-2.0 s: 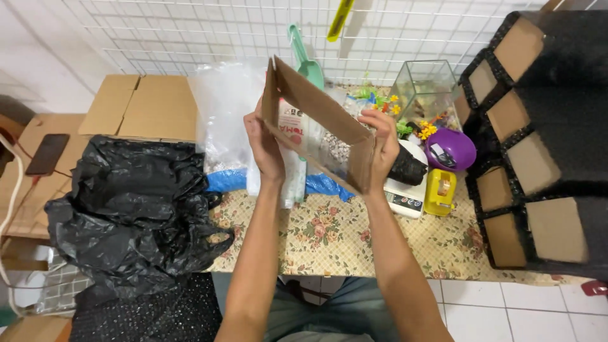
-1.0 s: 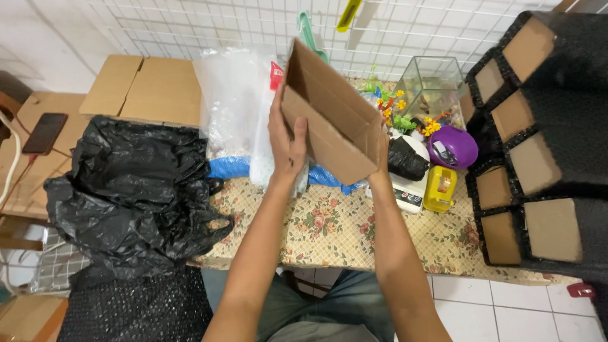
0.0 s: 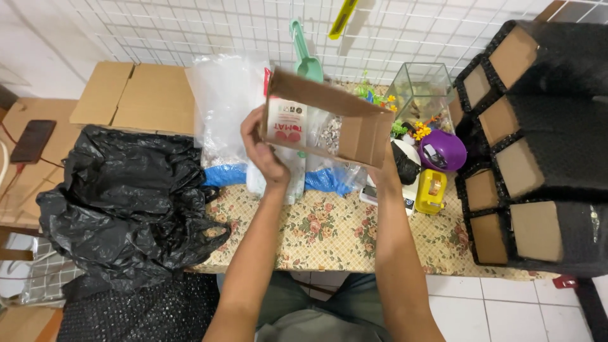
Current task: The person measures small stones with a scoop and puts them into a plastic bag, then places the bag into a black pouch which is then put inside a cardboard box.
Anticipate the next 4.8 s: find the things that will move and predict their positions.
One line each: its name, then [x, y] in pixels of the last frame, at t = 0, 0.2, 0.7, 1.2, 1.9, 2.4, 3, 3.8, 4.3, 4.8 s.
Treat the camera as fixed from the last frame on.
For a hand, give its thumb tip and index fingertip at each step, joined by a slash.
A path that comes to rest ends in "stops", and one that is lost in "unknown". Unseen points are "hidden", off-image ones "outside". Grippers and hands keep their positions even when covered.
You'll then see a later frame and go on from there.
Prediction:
small brown cardboard box: [329, 119] [333, 126] [342, 123] [335, 125] [344, 124] [332, 115] [344, 110] [348, 101] [357, 84] [351, 98]
left hand: [260, 145]/[265, 113] [253, 147]/[271, 130] [273, 142]/[278, 102] [279, 159]/[272, 110] [292, 145]/[298, 125] [283, 127]/[267, 108] [295, 120]/[275, 106] [300, 118]/[311, 105] [309, 127]/[311, 112] [310, 132]/[308, 119]
right hand: [381, 135]/[372, 114] [381, 132]/[376, 111] [406, 127]/[381, 107] [366, 124]/[385, 99] [402, 120]/[397, 96] [365, 126]/[390, 97] [389, 132]/[410, 106] [303, 145]/[315, 140] [387, 137]/[403, 123] [406, 137]/[387, 111]

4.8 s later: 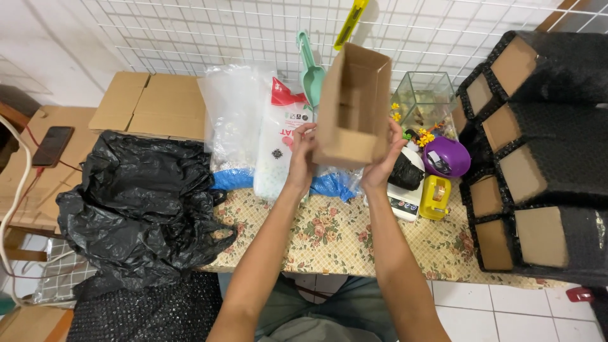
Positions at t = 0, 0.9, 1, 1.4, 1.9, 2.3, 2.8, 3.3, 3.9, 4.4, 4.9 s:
small brown cardboard box: [353, 106] [347, 118] [342, 121] [325, 127] [330, 130] [343, 129] [346, 132] [339, 129] stops
left hand: [314, 139]/[312, 126] [319, 137]/[314, 116] [312, 138]/[305, 108] [314, 126]/[288, 90] [335, 126]/[337, 118] [342, 155]/[351, 137] [323, 146]/[338, 151] [322, 150]/[335, 147] [334, 148]/[330, 151] [321, 157]/[326, 159] [308, 137]/[328, 144]
right hand: [407, 144]/[388, 119] [378, 133]/[378, 109] [370, 130]/[371, 109] [357, 133]/[365, 108] [363, 130]/[356, 111] [362, 125]/[371, 104] [364, 128]/[375, 107] [365, 127]/[375, 110] [366, 127]/[370, 112] [369, 127]/[367, 112] [371, 127]/[364, 113]

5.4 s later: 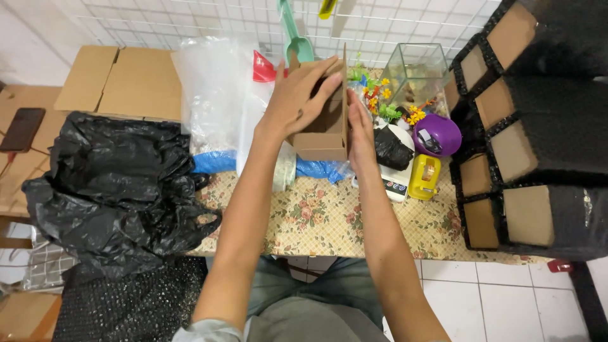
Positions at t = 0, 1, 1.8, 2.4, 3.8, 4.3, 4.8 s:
small brown cardboard box: [319, 108] [320, 107] [330, 102] [324, 103] [328, 109] stops
left hand: [338, 75]/[340, 59] [337, 129]/[338, 84] [295, 120]/[320, 103] [327, 132]/[329, 116] [312, 135]/[318, 117] [321, 126]/[311, 98] [314, 127]/[320, 110]
right hand: [352, 105]/[348, 90] [344, 104]/[348, 88] [351, 109]/[359, 89] [346, 110]/[353, 85] [364, 121]/[361, 122] [350, 113]/[348, 87] [324, 121]/[352, 82]

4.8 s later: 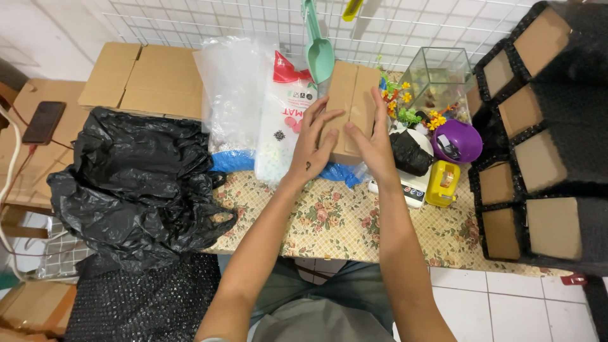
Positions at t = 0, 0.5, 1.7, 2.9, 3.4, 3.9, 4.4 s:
small brown cardboard box: [351, 111] [335, 114] [339, 154] [346, 164] [348, 164] [342, 164] [343, 164]
left hand: [336, 129]/[343, 112] [328, 121]/[315, 89] [334, 135]/[335, 101] [350, 145]/[357, 110] [350, 139]/[356, 109] [346, 143]/[347, 106] [332, 147]/[345, 119]
right hand: [346, 124]/[376, 85] [339, 133]/[361, 90] [346, 107]/[351, 101] [363, 111]/[362, 111] [356, 118]/[356, 113] [348, 138]/[349, 121] [351, 121]/[350, 117]

